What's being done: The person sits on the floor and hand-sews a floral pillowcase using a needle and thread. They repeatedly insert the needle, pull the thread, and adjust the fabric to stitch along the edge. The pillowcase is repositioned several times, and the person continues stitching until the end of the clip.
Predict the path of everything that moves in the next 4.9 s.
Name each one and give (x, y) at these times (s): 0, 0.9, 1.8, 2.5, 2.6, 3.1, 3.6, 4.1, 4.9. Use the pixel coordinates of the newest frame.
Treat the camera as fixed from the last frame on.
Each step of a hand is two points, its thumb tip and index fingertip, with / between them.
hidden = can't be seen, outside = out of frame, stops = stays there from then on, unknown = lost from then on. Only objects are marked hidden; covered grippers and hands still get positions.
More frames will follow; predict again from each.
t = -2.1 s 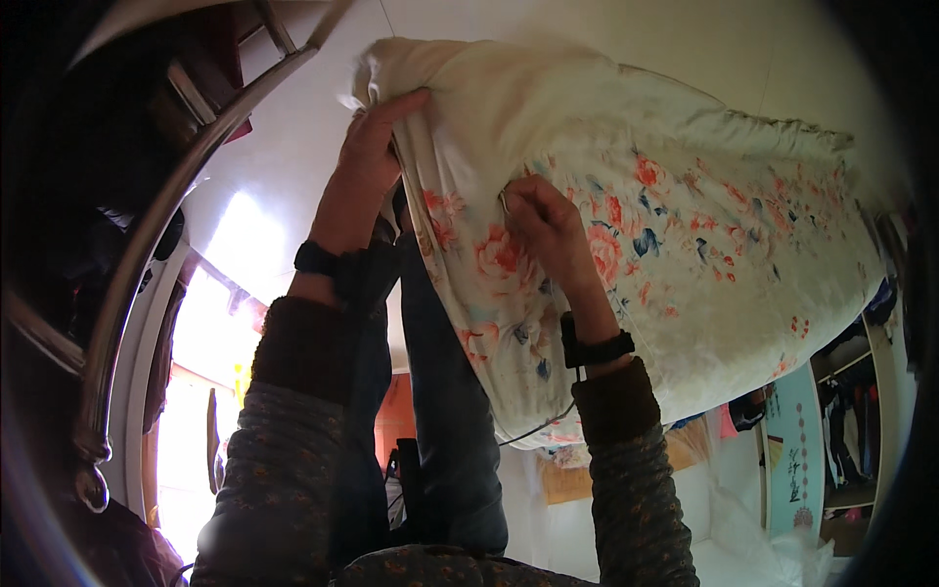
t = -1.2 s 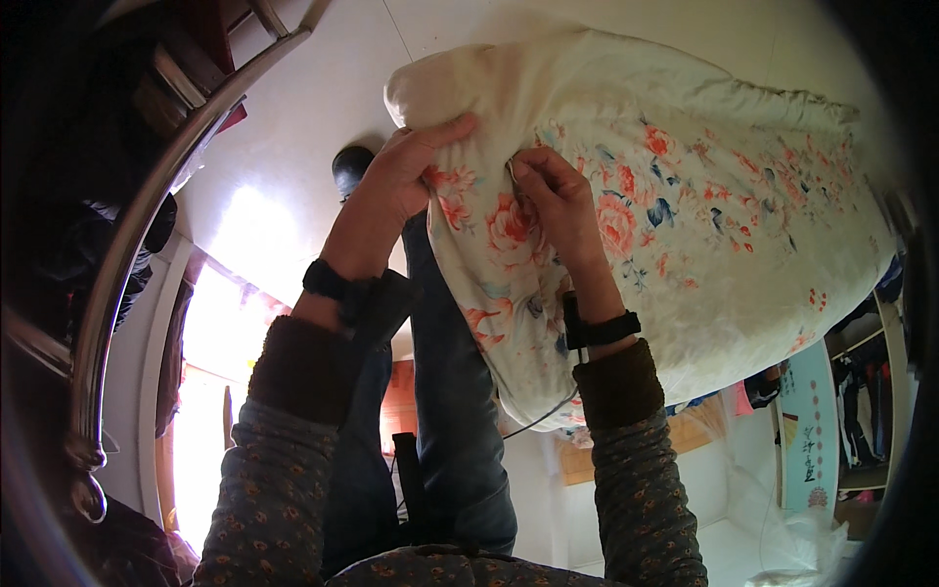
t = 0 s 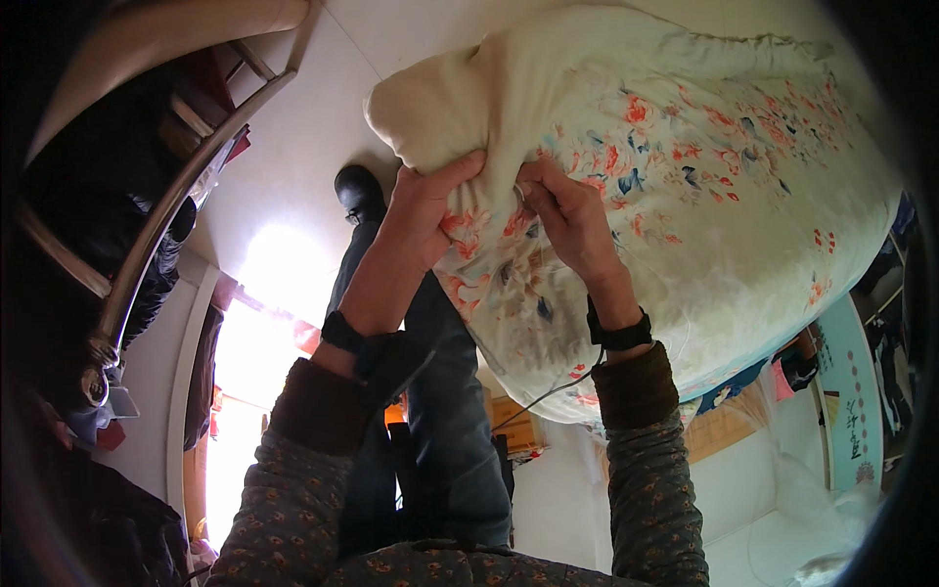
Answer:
floral fabric cover: (646, 198) (626, 188) (639, 187) (645, 244) (639, 261) (680, 400) (637, 352) (612, 396) (594, 404)
left hand: (480, 154)/(478, 135) (489, 152)/(483, 137) (478, 153)/(462, 124) (440, 122)/(460, 107) (446, 126)/(465, 104) (538, 500)/(548, 407) (517, 424)/(515, 404) (532, 413)/(528, 388) (543, 409)/(537, 383)
right hand: (525, 191)/(521, 182) (528, 180)/(527, 182) (668, 549)/(638, 548) (504, 382)/(533, 364) (506, 381)/(529, 366) (604, 459)/(617, 457) (636, 430)/(639, 425) (644, 423)/(650, 410) (619, 482)/(624, 469)

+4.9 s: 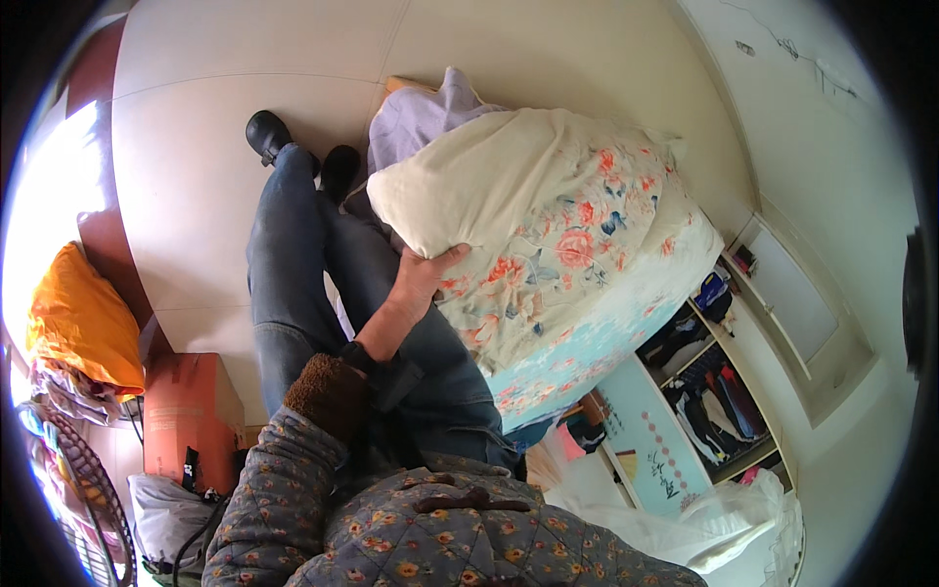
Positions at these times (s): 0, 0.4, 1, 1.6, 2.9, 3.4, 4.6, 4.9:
floral fabric cover: (550, 227) (536, 239) (527, 305) (512, 273) (533, 260) (537, 257) stops
sewing needle with white thread: hidden hidden (492, 268) (523, 259) (474, 233) (467, 225) (457, 215) (468, 219)
left hand: (465, 248)/(454, 221) (463, 231)/(455, 207) (484, 269)/(484, 246) (426, 210)/(437, 186) (435, 208)/(426, 184) (443, 216)/(434, 200) (447, 218)/(437, 198) (435, 206)/(430, 186)
right hand: (501, 452)/(499, 438) (510, 422)/(508, 419) (506, 270)/(508, 262) (530, 255)/(523, 244) (484, 239)/(480, 235) (478, 230)/(473, 220) (461, 213)/(457, 212) (472, 222)/(465, 220)

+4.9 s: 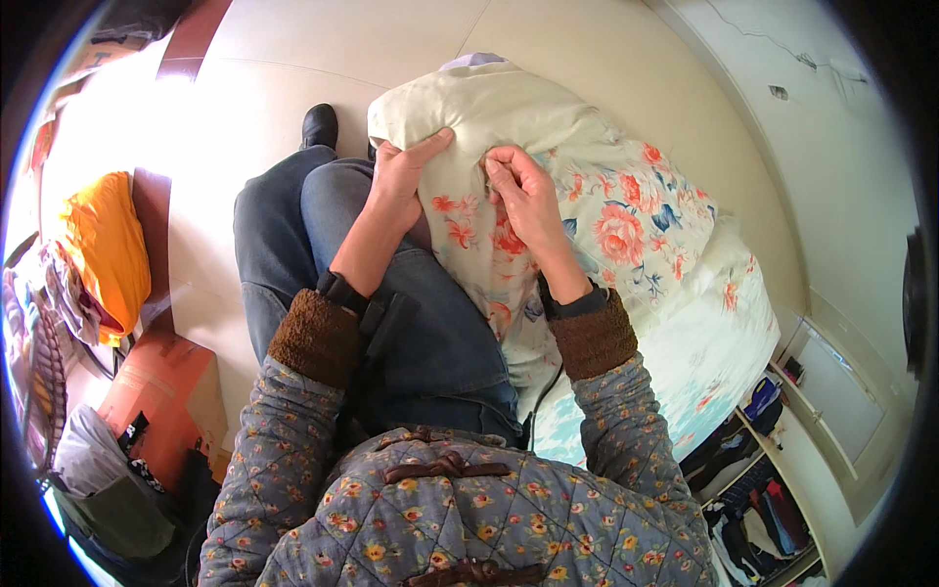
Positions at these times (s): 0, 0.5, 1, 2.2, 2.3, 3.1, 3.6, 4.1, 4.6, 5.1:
floral fabric cover: (572, 220) (568, 210) (572, 212) (523, 210) (527, 208) (540, 216) (543, 222) (569, 211) stops
sewing needle with white thread: (486, 161) (487, 167) (493, 155) (445, 83) (438, 88) (490, 133) (472, 151) (464, 147) (459, 134) (469, 138)
left hand: (447, 130)/(447, 119) (459, 134)/(465, 130) (467, 143)/(461, 126) (430, 97)/(430, 92) (429, 97)/(433, 95) (424, 96)/(423, 87) (425, 97)/(417, 83) (452, 127)/(433, 102) (434, 105)/(421, 89) (436, 103)/(442, 100)
right hand: (489, 163)/(483, 166) (490, 169)/(488, 174) (496, 148)/(492, 140) (450, 51)/(451, 61) (440, 61)/(442, 71) (504, 125)/(501, 133) (485, 156)/(478, 157) (473, 145)/(467, 147) (465, 131)/(460, 135) (473, 138)/(470, 141)

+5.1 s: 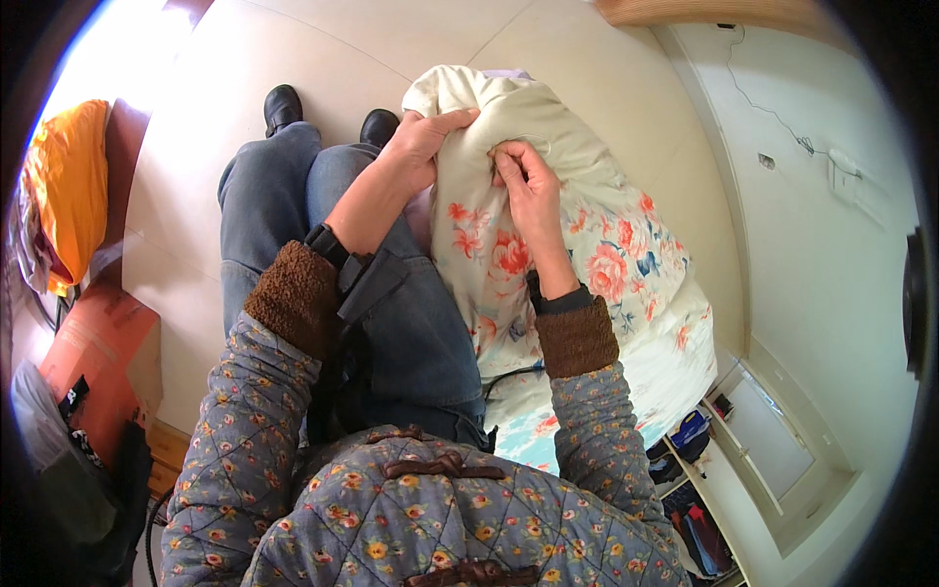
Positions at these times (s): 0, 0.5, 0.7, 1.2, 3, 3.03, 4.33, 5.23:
floral fabric cover: (572, 242) (569, 246) (572, 246) (542, 250) (572, 238) (573, 239) (543, 246) (535, 248)
sewing needle with white thread: (494, 154) (495, 149) (502, 149) (493, 113) (475, 132) (476, 132) (490, 127) (480, 99)
left hand: (472, 110)/(476, 107) (479, 121)/(473, 106) (481, 122)/(476, 104) (484, 106)/(481, 89) (473, 109)/(465, 84) (473, 110)/(466, 84) (465, 89)/(476, 98) (479, 101)/(478, 96)
right hand: (500, 155)/(494, 156) (492, 150)/(494, 152) (494, 145)/(509, 136) (500, 117)/(506, 113) (485, 131)/(479, 133) (485, 131)/(480, 133) (492, 124)/(487, 128) (483, 110)/(491, 107)

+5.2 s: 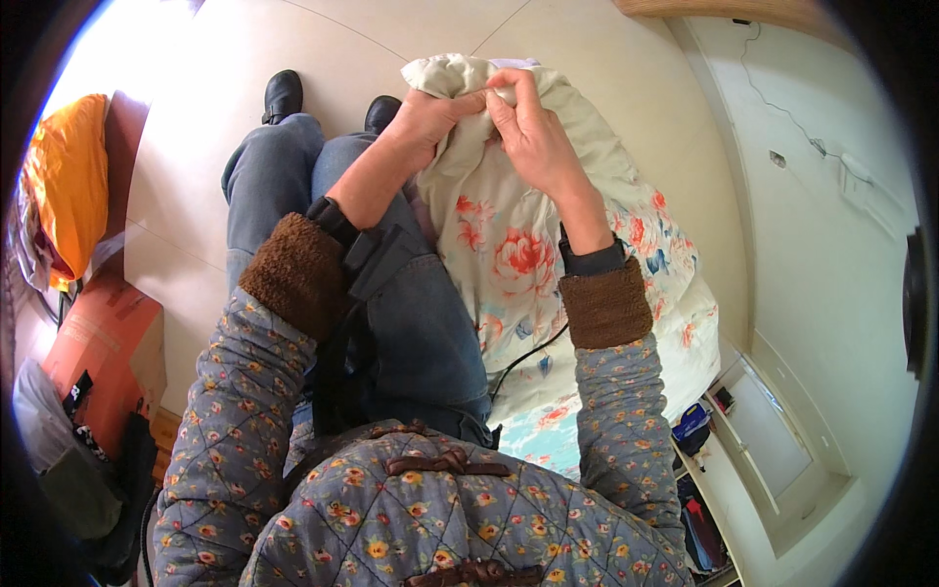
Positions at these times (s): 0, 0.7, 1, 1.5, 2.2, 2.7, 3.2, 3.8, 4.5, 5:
sewing needle with white thread: (489, 90) (488, 82) (488, 79) (495, 35) hidden hidden outside outside (396, 62) (361, 20)
left hand: (488, 91)/(487, 85) (481, 64)/(484, 60) (487, 69)/(488, 63) (469, 53)/(470, 53) (455, 56)/(453, 56) outside outside outside (388, 68)/(374, 78) (356, 18)/(350, 15)
right hand: (492, 101)/(500, 97) (528, 73)/(532, 62) (498, 73)/(507, 73) (502, 2)/(507, 16) outside outside (583, 171)/(590, 154) (555, 220)/(556, 217) (646, 428)/(630, 437) (709, 429)/(722, 419)

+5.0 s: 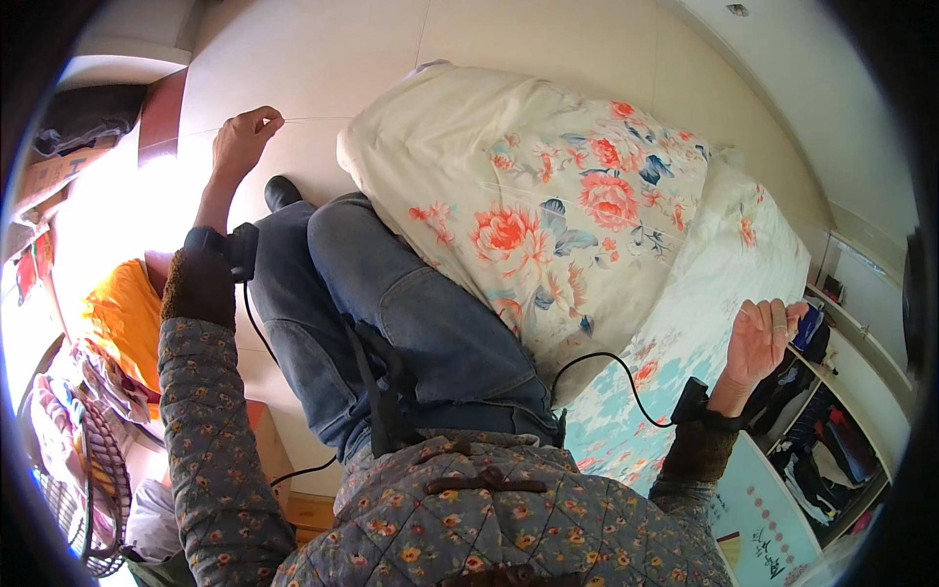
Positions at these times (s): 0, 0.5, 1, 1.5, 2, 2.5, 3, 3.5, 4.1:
floral fabric cover: (543, 213) (543, 213) (543, 213) (543, 213) (543, 213) (539, 207) (535, 189) stops
sewing needle with white thread: (283, 120) (77, 236) (144, 188) (337, 118) (185, 122) (108, 156) (141, 220) (321, 409) (186, 272)
left hand: (277, 122)/(273, 122) (79, 238)/(79, 238) (281, 123)/(288, 100) (293, 100)/(303, 107) (164, 110)/(166, 116) (88, 165)/(97, 158) (101, 435)/(110, 433) (298, 338)/(353, 333) (194, 190)/(203, 185)
right hand: (788, 328)/(799, 310) (654, 234)/(637, 235) (622, 223)/(608, 221) (635, 214)/(616, 205) (509, 170)/(497, 166) (512, 144)/(501, 143) (224, 265)/(229, 263) (321, 503)/(299, 498) (704, 397)/(705, 394)

